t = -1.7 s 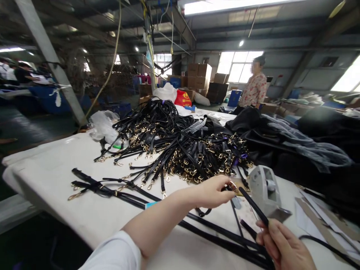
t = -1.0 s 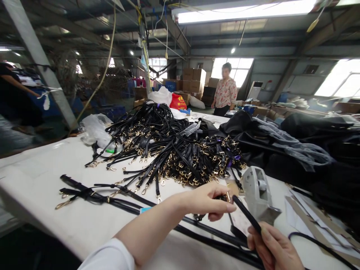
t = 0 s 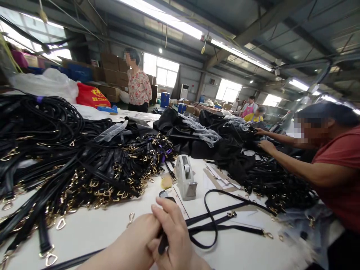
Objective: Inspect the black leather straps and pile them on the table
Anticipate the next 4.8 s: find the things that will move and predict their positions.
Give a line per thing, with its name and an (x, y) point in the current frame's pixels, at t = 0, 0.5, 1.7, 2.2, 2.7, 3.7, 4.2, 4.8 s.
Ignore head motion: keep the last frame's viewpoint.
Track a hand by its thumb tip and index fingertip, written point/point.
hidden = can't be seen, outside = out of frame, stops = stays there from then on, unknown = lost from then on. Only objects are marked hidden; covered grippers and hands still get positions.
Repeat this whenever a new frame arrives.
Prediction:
black leather strap with gold clasp: (164, 240) (179, 211) (172, 206) (171, 210) (181, 220) (167, 217) stops
left hand: (166, 232)/(168, 234) (164, 213)/(159, 221) (160, 209)/(153, 217) (161, 211)/(160, 219) (172, 232)/(171, 221) (171, 225)/(173, 217) stops
right hand: (152, 245)/(155, 206) (207, 201)/(193, 195) (188, 202)/(183, 202) (176, 206)/(170, 209) (209, 197)/(194, 195) (173, 212)/(175, 224) (174, 210)/(177, 222) (172, 211)/(174, 223)

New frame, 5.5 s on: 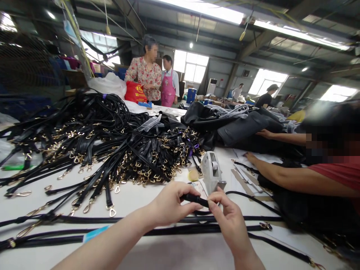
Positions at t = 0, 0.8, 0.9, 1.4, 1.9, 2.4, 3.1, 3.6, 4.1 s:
black leather strap with gold clasp: (200, 200) (207, 209) (204, 201) (198, 206) (201, 213) (192, 206) (196, 208) (195, 209) (201, 211)
left hand: (202, 210)/(202, 202) (203, 198)/(210, 195) (196, 186)/(201, 186) (200, 198)/(202, 205) (185, 234)/(184, 224) (188, 215)/(189, 204) (200, 221)/(200, 207) (200, 226)/(200, 213) (206, 224)/(205, 214)
right hand: (207, 202)/(207, 210) (202, 207)/(204, 208) (204, 206)/(209, 208) (202, 211)/(197, 211) (211, 202)/(209, 214) (198, 210)/(200, 220) (199, 209)/(200, 222) (199, 218)/(201, 229) (208, 206)/(208, 227)

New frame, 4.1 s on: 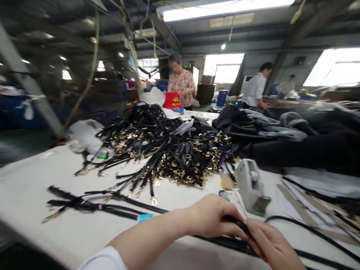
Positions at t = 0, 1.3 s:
black leather strap with gold clasp: (239, 224) (232, 218)
left hand: (246, 241)/(244, 229) (237, 224)/(234, 216)
right hand: (248, 220)/(248, 245) (240, 223)/(239, 233)

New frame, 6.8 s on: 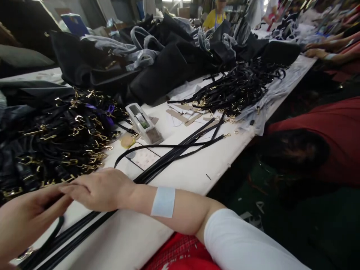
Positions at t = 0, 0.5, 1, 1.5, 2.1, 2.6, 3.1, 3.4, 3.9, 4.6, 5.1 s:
black leather strap with gold clasp: (65, 195) (73, 188) (79, 214) (54, 250) stops
black leather strap with gold clasp: hidden hidden hidden (95, 187) (99, 171) (80, 189) (72, 189) (82, 185) (101, 176) (96, 175) (94, 177)
right hand: (61, 191)/(77, 187) (78, 178)/(95, 180) unknown

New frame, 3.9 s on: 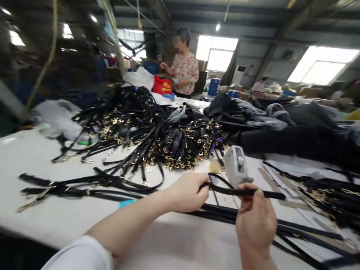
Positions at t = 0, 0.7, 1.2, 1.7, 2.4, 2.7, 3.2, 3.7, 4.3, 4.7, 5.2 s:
black leather strap with gold clasp: (225, 191) (218, 185) (217, 185) (218, 184) (217, 185) (217, 185) (220, 184) (233, 207) (215, 192) (209, 195) (210, 195)
left hand: (205, 188)/(203, 191) (207, 188)/(209, 190) (206, 185)/(208, 189) (209, 184)/(207, 187) (210, 185)/(207, 188) (209, 185)/(205, 187) (211, 189)/(210, 185) (221, 206)/(222, 204) (216, 200)/(211, 193) (218, 207)/(214, 200) (220, 208)/(214, 198)
right hand: (254, 189)/(244, 186) (230, 185)/(228, 184) (225, 186)/(225, 183) (224, 189)/(226, 184) (223, 191)/(225, 186) (219, 191)/(222, 185) (228, 192)/(230, 184) (265, 194)/(244, 181) (223, 188)/(229, 208) (218, 195)/(223, 213) (222, 190)/(224, 203)

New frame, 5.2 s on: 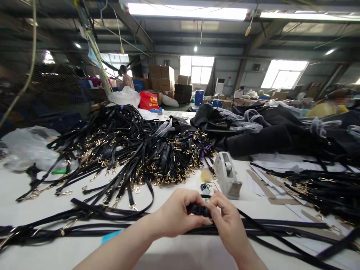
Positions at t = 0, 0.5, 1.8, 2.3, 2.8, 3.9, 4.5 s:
black leather strap with gold clasp: (200, 210) (203, 209) (204, 201) (208, 215) (201, 202) (207, 207) (207, 216)
left hand: (211, 223)/(204, 213) (215, 225)/(208, 213) (194, 185)/(201, 178) (207, 208)/(210, 200) (189, 204)/(186, 207) (202, 214)/(198, 208) (205, 223)/(206, 210)
right hand: (211, 202)/(215, 216) (212, 204)/(213, 217) (207, 210)/(207, 207) (205, 221)/(196, 210) (212, 200)/(210, 212) (214, 201)/(213, 212) (206, 212)/(214, 230)

